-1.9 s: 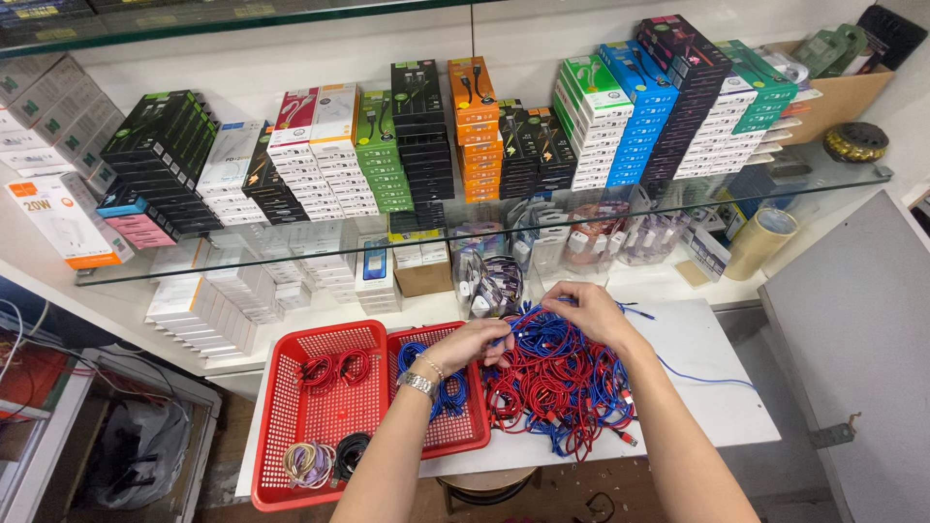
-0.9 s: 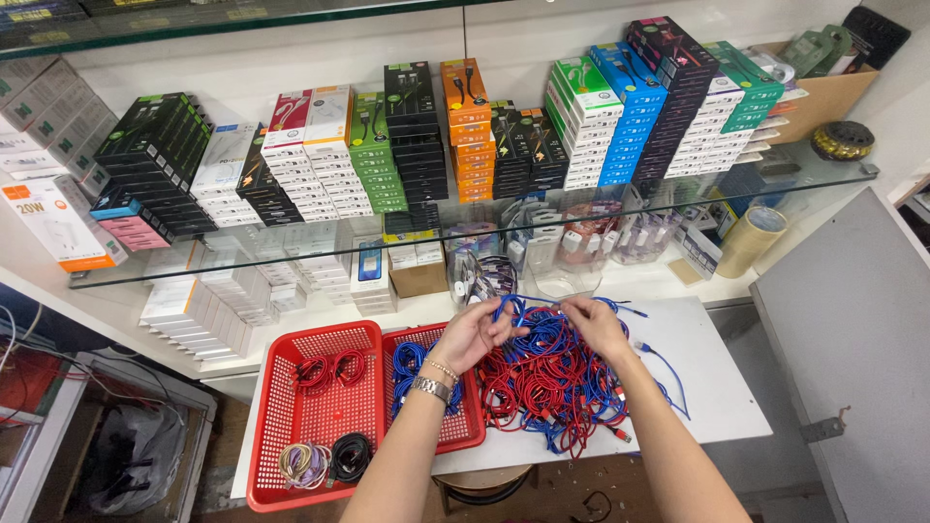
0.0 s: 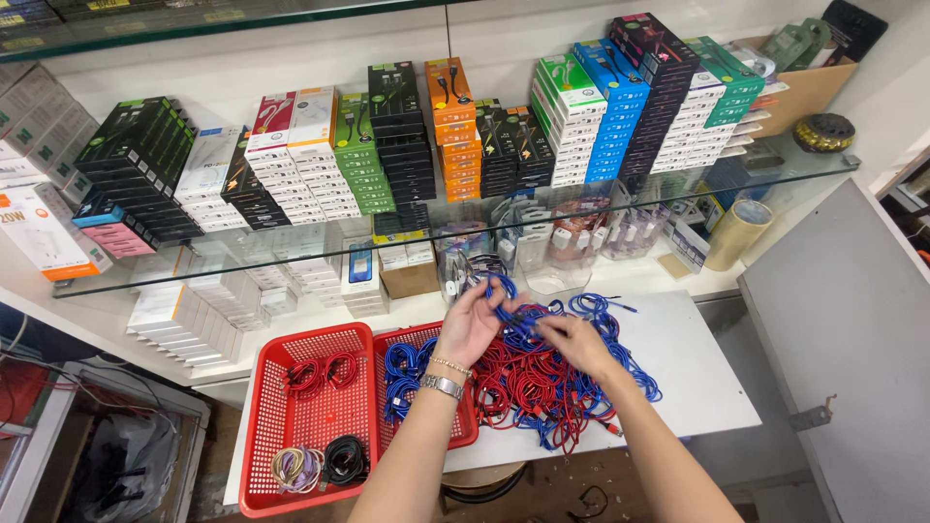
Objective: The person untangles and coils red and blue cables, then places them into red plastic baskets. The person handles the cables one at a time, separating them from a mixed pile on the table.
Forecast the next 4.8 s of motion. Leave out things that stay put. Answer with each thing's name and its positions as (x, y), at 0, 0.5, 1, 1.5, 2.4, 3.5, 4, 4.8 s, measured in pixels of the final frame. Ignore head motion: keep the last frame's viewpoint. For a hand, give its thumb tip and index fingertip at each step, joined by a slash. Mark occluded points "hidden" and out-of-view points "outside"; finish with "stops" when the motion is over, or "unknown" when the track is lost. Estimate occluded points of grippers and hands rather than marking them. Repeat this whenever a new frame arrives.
blue braided cable: (501, 298) (520, 330) (496, 295) (507, 322) (476, 299) (530, 321) (498, 322) (408, 363)
left hand: (481, 281)/(496, 288) (516, 340)/(500, 346) (464, 275)/(472, 286) (501, 321)/(487, 334) (487, 290)/(489, 292) (523, 322)/(528, 318) (503, 321)/(491, 306) (403, 376)/(399, 372)
right hand: (542, 330)/(538, 328) (544, 330)/(541, 325) (541, 329)/(535, 322) (526, 327)/(523, 325) (502, 342)/(495, 332) (531, 314)/(531, 315) (516, 322)/(509, 318) (429, 355)/(426, 349)

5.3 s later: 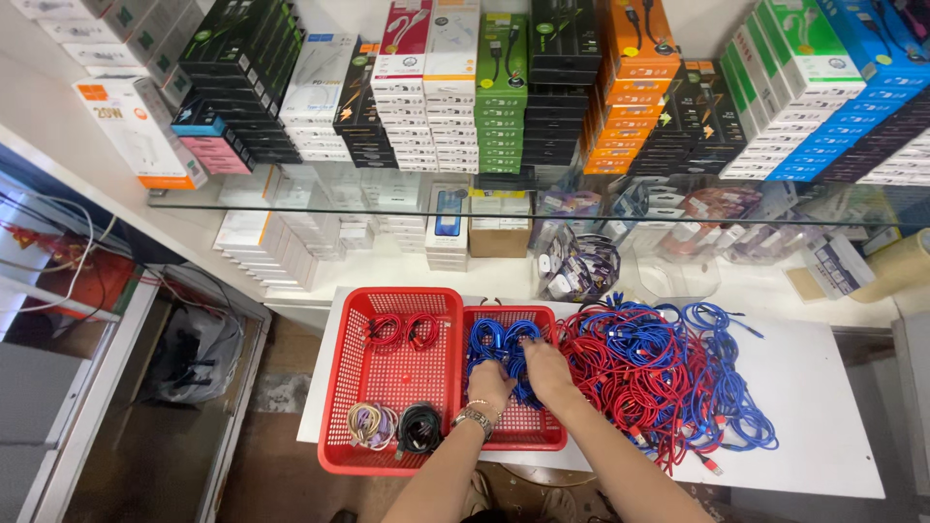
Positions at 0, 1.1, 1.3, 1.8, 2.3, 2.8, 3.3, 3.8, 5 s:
blue braided cable: (520, 378) (549, 393) stops
red braided cable: hidden (640, 379) (639, 379) (662, 372) (656, 362) (793, 355) (766, 337) (777, 342) (702, 354)
left hand: (513, 383)/(505, 383) (628, 356)/(625, 359) (629, 379)/(616, 371) (641, 369)/(636, 369) (620, 342)/(612, 355) (556, 313)/(561, 321) (682, 361)/(680, 341) (753, 399)/(734, 370) (691, 342)/(700, 355)
right hand: (533, 354)/(529, 345) (643, 409)/(648, 382) (653, 385)/(664, 382) (685, 374)/(702, 369) (702, 365)/(698, 367) (889, 350)/(866, 356) (849, 341)/(834, 345) (842, 360)/(817, 328) (746, 391)/(730, 352)

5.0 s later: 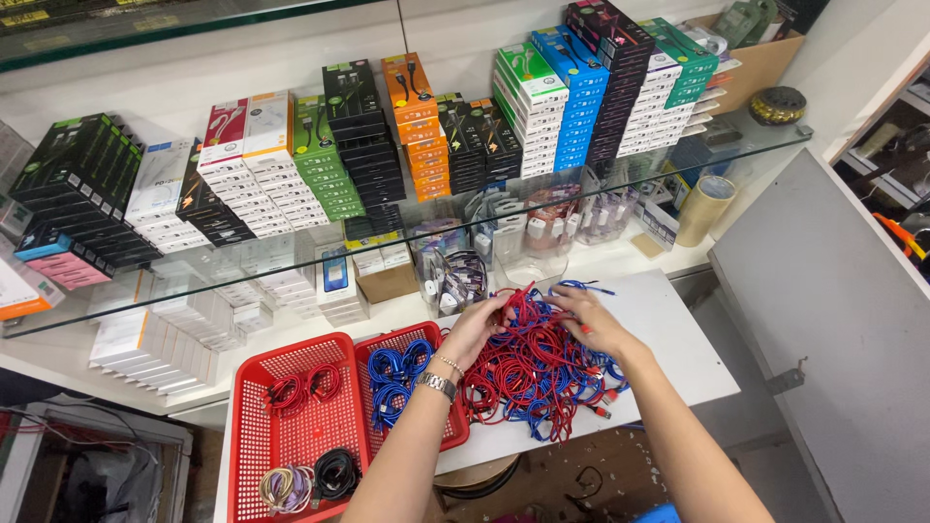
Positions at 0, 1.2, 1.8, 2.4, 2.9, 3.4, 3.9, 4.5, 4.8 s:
red braided cable: (520, 305) (508, 277) (501, 290) (508, 298) (527, 296) (530, 287) (503, 301) (526, 301) (524, 285)
left hand: (502, 296)/(513, 305) (510, 310)/(508, 305) (488, 295)/(492, 296) (511, 316)/(514, 319) (517, 313)/(517, 313) (463, 299)/(462, 303) (490, 303)/(493, 302) (486, 339)/(488, 341) (429, 304)/(429, 309)
right hand: (566, 323)/(545, 297) (539, 288)/(534, 285) (539, 314)/(532, 308) (519, 288)/(521, 286) (542, 283)/(548, 282) (583, 280)/(592, 282) (522, 322)/(520, 321) (567, 279)/(571, 276) (607, 271)/(606, 274)

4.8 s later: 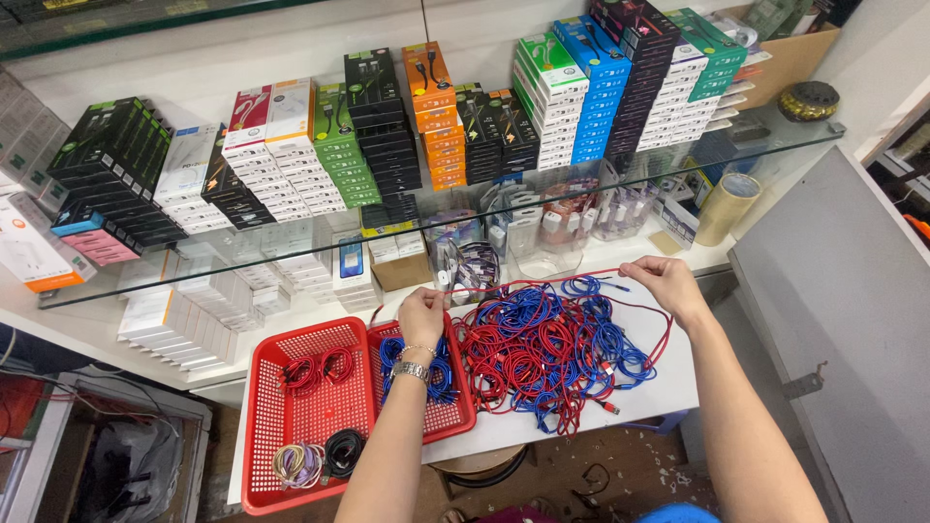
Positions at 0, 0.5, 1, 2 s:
red braided cable: (538, 280) (535, 272) (493, 285) (520, 282)
left hand: (442, 295)/(442, 300) (552, 338)/(549, 328) (477, 280)/(487, 284) (489, 284)/(500, 281)
right hand: (623, 270)/(622, 273) (544, 267)/(532, 269) (539, 303)/(535, 310) (561, 286)/(551, 298)

